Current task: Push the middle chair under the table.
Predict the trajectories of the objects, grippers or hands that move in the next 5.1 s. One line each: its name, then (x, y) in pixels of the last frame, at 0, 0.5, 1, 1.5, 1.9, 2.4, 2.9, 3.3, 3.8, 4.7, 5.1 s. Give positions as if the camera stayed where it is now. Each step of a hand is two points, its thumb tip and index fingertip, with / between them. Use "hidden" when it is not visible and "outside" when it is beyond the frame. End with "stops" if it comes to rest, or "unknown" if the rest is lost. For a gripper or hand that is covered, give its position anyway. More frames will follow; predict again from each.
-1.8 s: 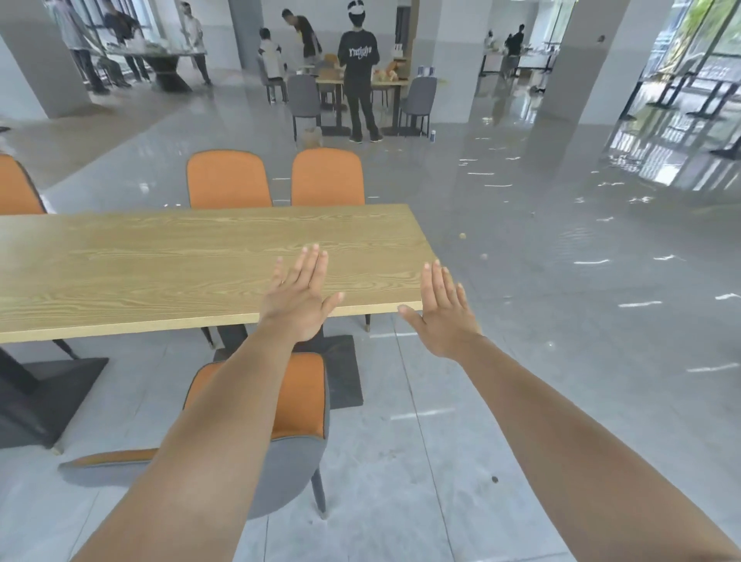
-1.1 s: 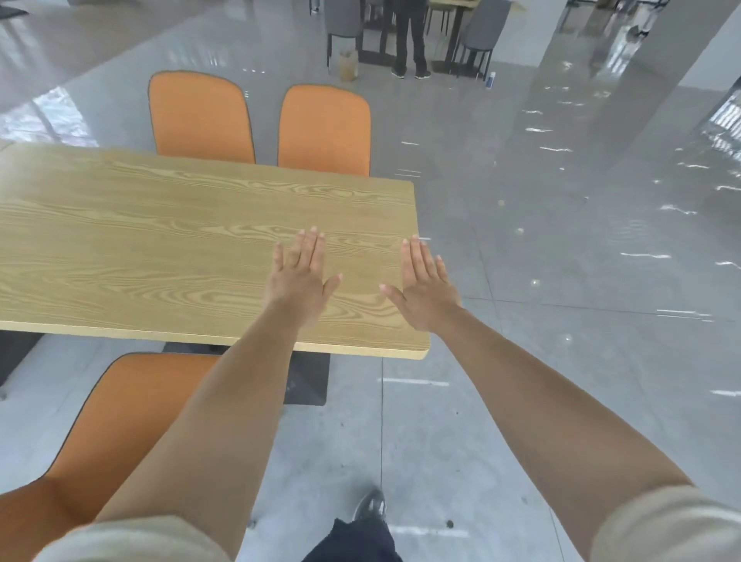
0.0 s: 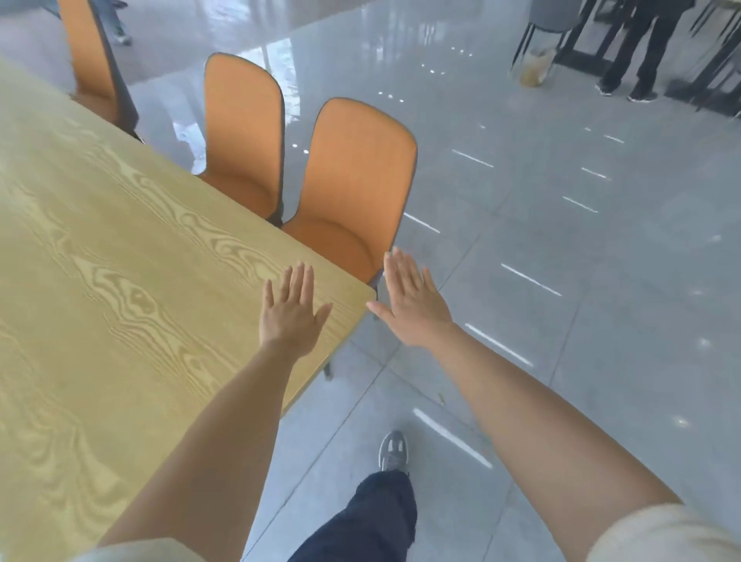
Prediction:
orange chair with gray back: (241, 145) (241, 145) (241, 145) (241, 145) (241, 145) (241, 145) (241, 145) (241, 145) (232, 146) (216, 138) (194, 136)
left hand: (328, 299)/(305, 262) (375, 180)/(349, 155) (384, 129)/(356, 115) (325, 103)/(297, 93) (289, 82)/(261, 75) (257, 67)/(237, 65) (223, 67)/(207, 70) (251, 69)/(227, 75) (259, 90)/(248, 93) (253, 71)/(240, 69) (217, 64)/(208, 66)
right hand: (370, 297)/(389, 251) (416, 167)/(421, 131) (410, 101)/(399, 70) (341, 74)/(321, 48) (295, 64)/(270, 39) (253, 48)/(227, 28) (220, 56)/(190, 48) (241, 65)/(214, 69) (230, 77)/(226, 78) (199, 59)/(202, 57) (179, 50)/(181, 49)

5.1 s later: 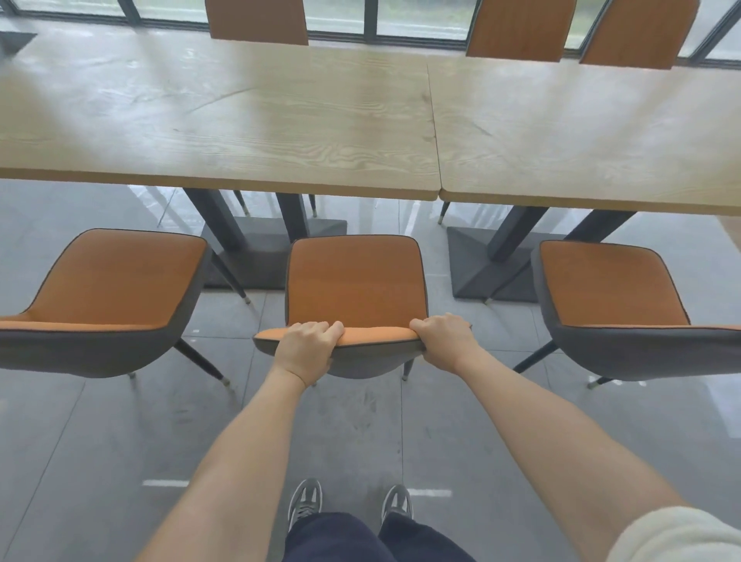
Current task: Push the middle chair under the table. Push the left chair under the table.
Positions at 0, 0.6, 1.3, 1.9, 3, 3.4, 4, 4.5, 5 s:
orange chair with gray back: (355, 307) (401, 305) (404, 305) (406, 301) (397, 302) stops
orange chair with gray back: (104, 307) (104, 307) (104, 307) (104, 307) (104, 307) (104, 307) (110, 302) (135, 310) (207, 302)
left hand: (322, 350)/(331, 332) (375, 366)/(391, 342) (395, 338)/(400, 323) (382, 349)/(397, 333) (158, 285)/(120, 233) outside outside outside outside/(28, 316)
right hand: (431, 334)/(423, 334) (499, 339)/(489, 338) (495, 334)/(485, 332) (492, 322)/(480, 314) (235, 265)/(255, 206) (11, 308)/(52, 245) outside (3, 344)/outside (122, 334)/(119, 332)

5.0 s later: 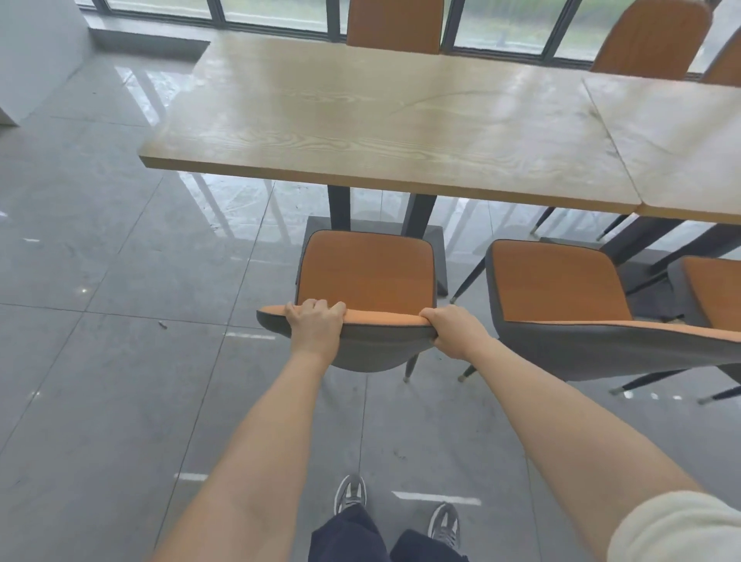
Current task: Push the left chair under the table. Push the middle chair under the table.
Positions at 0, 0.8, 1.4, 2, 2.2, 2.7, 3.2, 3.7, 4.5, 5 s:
orange chair with gray back: (365, 301) (421, 262) stops
left hand: (320, 321)/(338, 309) (417, 303)/(402, 258) (665, 297)/(668, 241) outside outside outside outside outside outside outside
right hand: (437, 330)/(424, 328) (446, 306)/(466, 273) (735, 339)/outside outside outside outside outside outside outside outside

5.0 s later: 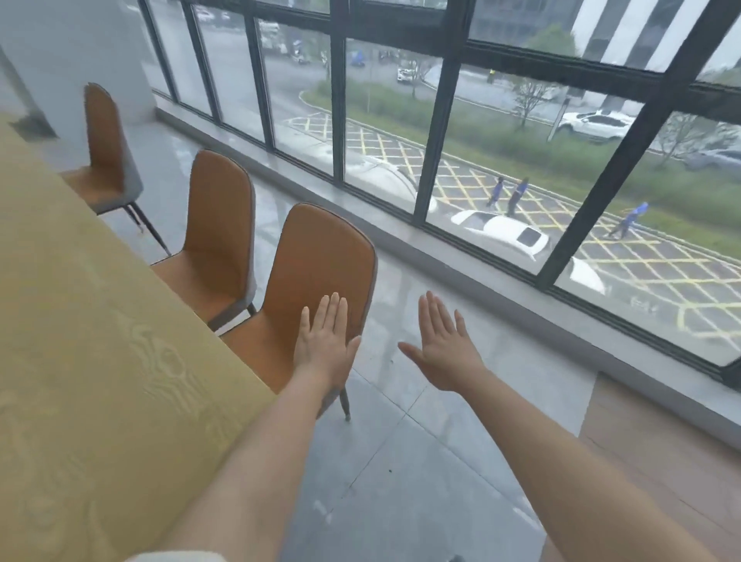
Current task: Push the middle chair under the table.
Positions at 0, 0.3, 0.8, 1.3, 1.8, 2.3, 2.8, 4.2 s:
orange chair with gray back: (211, 249) (211, 249) (211, 249) (211, 249) (211, 249) (211, 249) (201, 252) (144, 236)
left hand: (357, 330)/(339, 293) (361, 254)/(336, 232) (313, 197)/(288, 186) (263, 185)/(237, 179) (247, 173)/(217, 173) (236, 179)/(207, 175) (240, 187)/(226, 189) (170, 152)/(160, 153)
right hand: (400, 338)/(423, 294) (400, 243)/(405, 208) (338, 186)/(329, 160) (276, 160)/(256, 141) (247, 167)/(210, 151) (231, 173)/(197, 172) (210, 164)/(214, 161) (153, 135)/(157, 135)

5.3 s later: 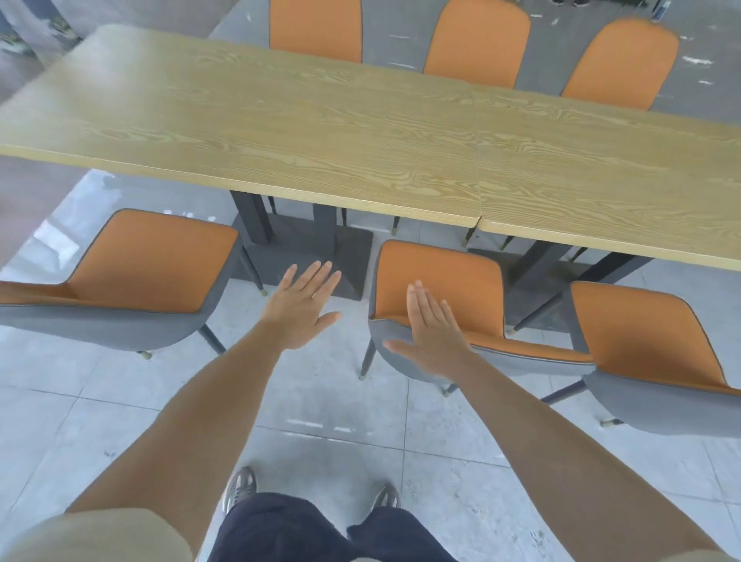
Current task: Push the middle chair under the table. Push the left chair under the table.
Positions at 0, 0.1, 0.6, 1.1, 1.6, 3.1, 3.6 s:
orange chair with gray back: (133, 284) (133, 284) (133, 284) (124, 276) (104, 278) (143, 271) (82, 267)
left hand: (337, 306)/(334, 266) (288, 287)/(281, 246) outside outside outside (55, 317)/(81, 297) (61, 296)/(97, 247)
right hand: (384, 334)/(409, 281) (332, 323)/(359, 267) (19, 303)/(66, 229) outside (11, 304)/outside (158, 313)/(149, 305) (132, 306)/(170, 268)

